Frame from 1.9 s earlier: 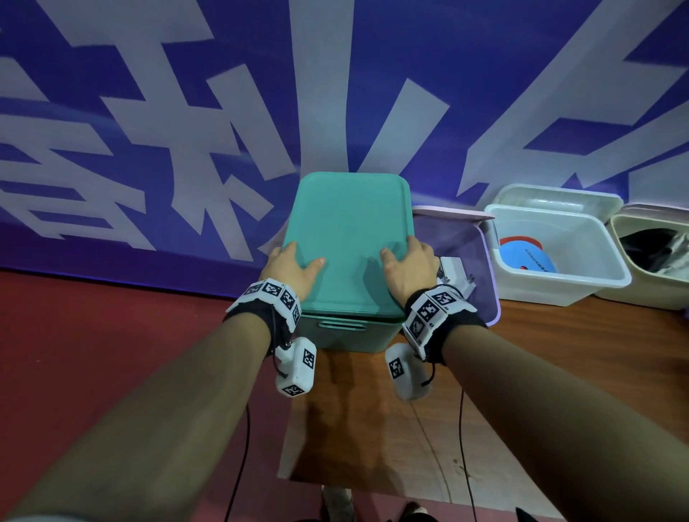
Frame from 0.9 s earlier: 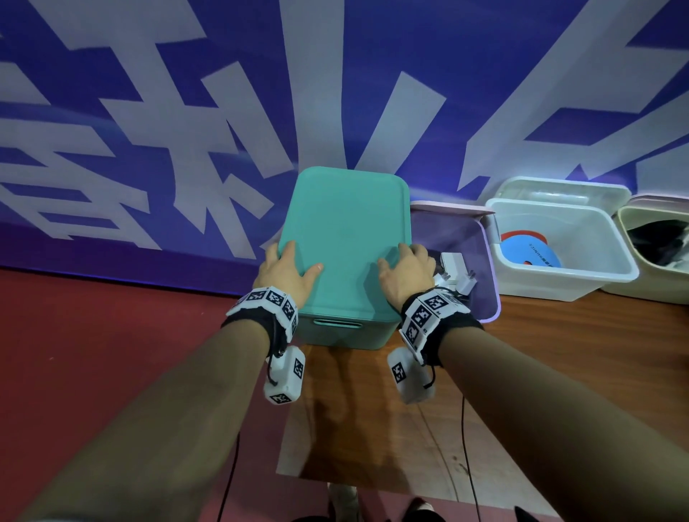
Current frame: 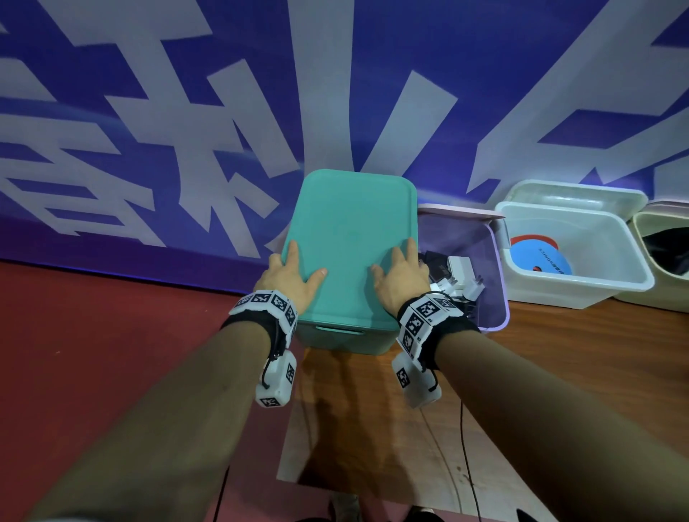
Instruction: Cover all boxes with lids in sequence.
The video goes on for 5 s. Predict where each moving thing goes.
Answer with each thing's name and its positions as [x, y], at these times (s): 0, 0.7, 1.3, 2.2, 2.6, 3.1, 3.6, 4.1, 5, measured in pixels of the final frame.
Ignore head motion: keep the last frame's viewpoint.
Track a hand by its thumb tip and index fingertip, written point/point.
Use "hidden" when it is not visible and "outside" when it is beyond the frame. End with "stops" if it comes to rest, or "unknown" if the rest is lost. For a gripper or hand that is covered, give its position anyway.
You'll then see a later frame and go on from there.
pink box lid: [460, 211] [460, 211] [460, 211] [470, 211] [474, 211] [469, 225] [464, 243] [462, 252] [460, 267]
left hand: [322, 268]/[291, 240] [328, 268]/[298, 238] [406, 213]/[378, 194] [468, 204]/[448, 210] [472, 198]/[455, 209] [470, 240]/[450, 248] [471, 282]/[449, 267] [470, 300]/[448, 279] [465, 296]/[450, 272]
right hand: [376, 263]/[392, 254] [371, 264]/[392, 243] [457, 232]/[467, 226] [494, 207]/[488, 215] [497, 202]/[491, 221] [495, 245]/[500, 254] [493, 276]/[496, 268] [500, 296]/[497, 274] [505, 315]/[499, 288]

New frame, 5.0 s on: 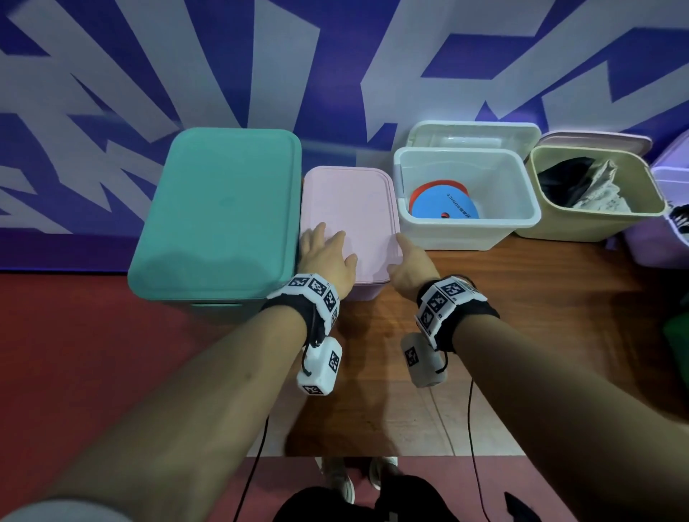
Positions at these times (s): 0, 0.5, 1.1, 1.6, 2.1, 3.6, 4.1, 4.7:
white lid with handle: [474, 137] [474, 137] [474, 137] [474, 137] [474, 137] [474, 124] [479, 147] [463, 182]
left hand: [350, 252]/[338, 229] [360, 252]/[342, 234] [358, 258]/[341, 232] [357, 261]/[341, 232] [411, 193]/[394, 174] [451, 115]/[417, 105] [457, 141]/[422, 148] [440, 202]/[407, 183]
right hand: [395, 266]/[392, 239] [383, 247]/[395, 225] [377, 254]/[386, 231] [374, 254]/[388, 232] [446, 203]/[458, 192] [514, 114]/[527, 111] [532, 141]/[535, 151] [507, 200]/[522, 192]

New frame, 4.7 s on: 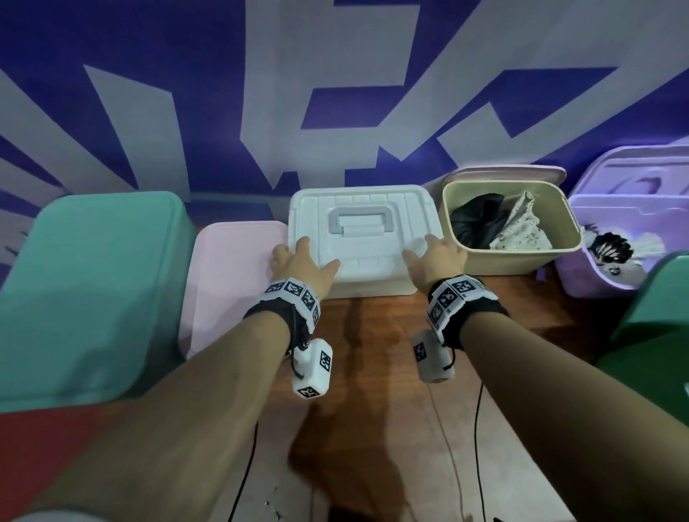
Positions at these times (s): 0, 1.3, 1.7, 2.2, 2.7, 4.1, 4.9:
left hand: [334, 258]/[303, 237] [356, 241]/[329, 211] [358, 243]/[331, 212] [357, 244]/[331, 210] [358, 244]/[331, 209] [502, 192]/[471, 169] [495, 178]/[459, 165]
right hand: [408, 249]/[429, 237] [394, 234]/[418, 213] [393, 237]/[421, 219] [385, 235]/[410, 212] [385, 238]/[410, 212] [545, 188]/[558, 181] [530, 170]/[550, 166]

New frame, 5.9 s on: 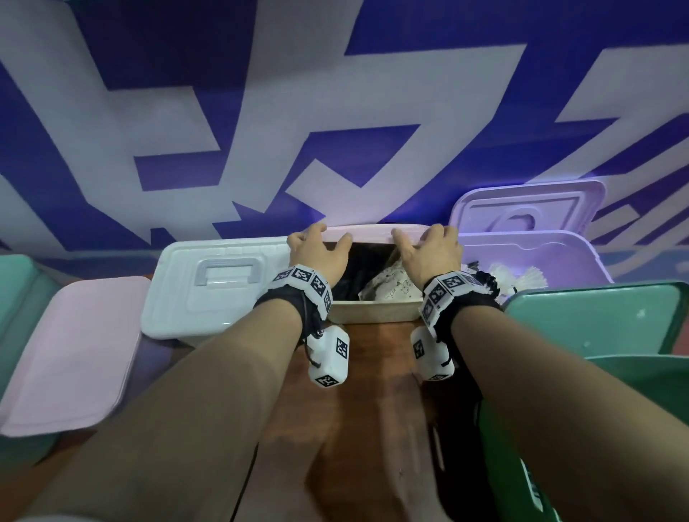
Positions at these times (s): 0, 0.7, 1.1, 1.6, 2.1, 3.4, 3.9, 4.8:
pink box lid: [372, 234] [372, 262] stops
left hand: [346, 233]/[325, 224] [351, 277]/[330, 261] [355, 268]/[337, 249] [359, 269]/[340, 252] [369, 273]/[341, 247] [374, 281]/[347, 254] [374, 281]/[348, 252] [493, 277]/[467, 270]
right hand: [396, 229]/[425, 237] [398, 273]/[421, 265] [398, 255]/[420, 248] [411, 253]/[429, 248] [398, 260]/[423, 244] [397, 269]/[425, 252] [398, 268]/[424, 250] [519, 267]/[535, 264]

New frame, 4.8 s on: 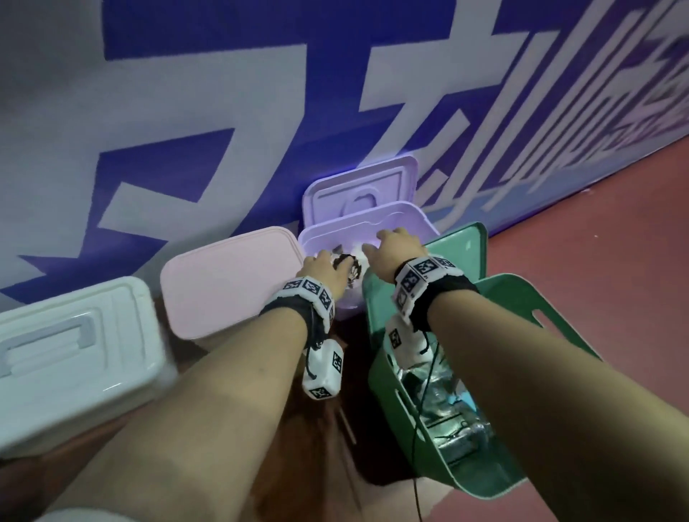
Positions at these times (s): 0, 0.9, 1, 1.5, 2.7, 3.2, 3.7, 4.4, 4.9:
large teal box lid: [447, 262] [421, 273] [421, 272] [446, 275] [508, 341] [523, 364] [491, 354] [497, 362] [502, 367]
left hand: [347, 259]/[327, 258] [407, 253]/[372, 253] [409, 252]/[373, 249] [431, 277]/[391, 277] [472, 389]/[425, 381] [489, 426]/[442, 417] [463, 394]/[409, 382] [470, 399]/[413, 388] [473, 407]/[417, 399]
right hand: [365, 244]/[378, 237] [434, 236]/[445, 240] [435, 235]/[448, 243] [474, 245]/[482, 251] [557, 371]/[545, 355] [577, 421]/[564, 389] [565, 344]/[570, 315] [567, 343]/[572, 327] [569, 351]/[575, 335]

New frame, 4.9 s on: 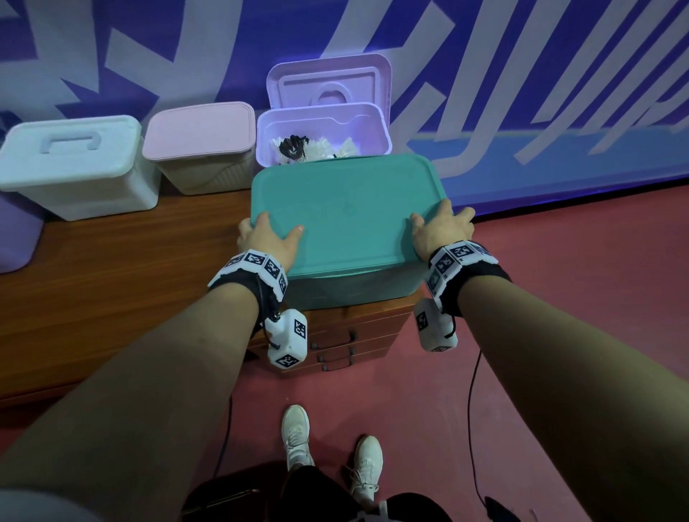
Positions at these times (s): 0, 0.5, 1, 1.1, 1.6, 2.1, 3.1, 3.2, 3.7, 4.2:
left hand: [298, 225]/[264, 215] [300, 231]/[263, 218] [303, 231]/[265, 214] [303, 230]/[265, 213] [311, 223]/[277, 199] [312, 223]/[278, 201] [325, 215]/[292, 181] [325, 214]/[293, 180] [318, 209]/[289, 179] [315, 175]/[299, 159]
right hand: [416, 214]/[442, 212] [414, 219]/[443, 212] [410, 217]/[436, 209] [408, 216]/[432, 211] [393, 214]/[417, 198] [394, 215]/[416, 199] [375, 198]/[396, 180] [374, 198]/[395, 179] [366, 196]/[391, 185] [356, 171]/[381, 154]

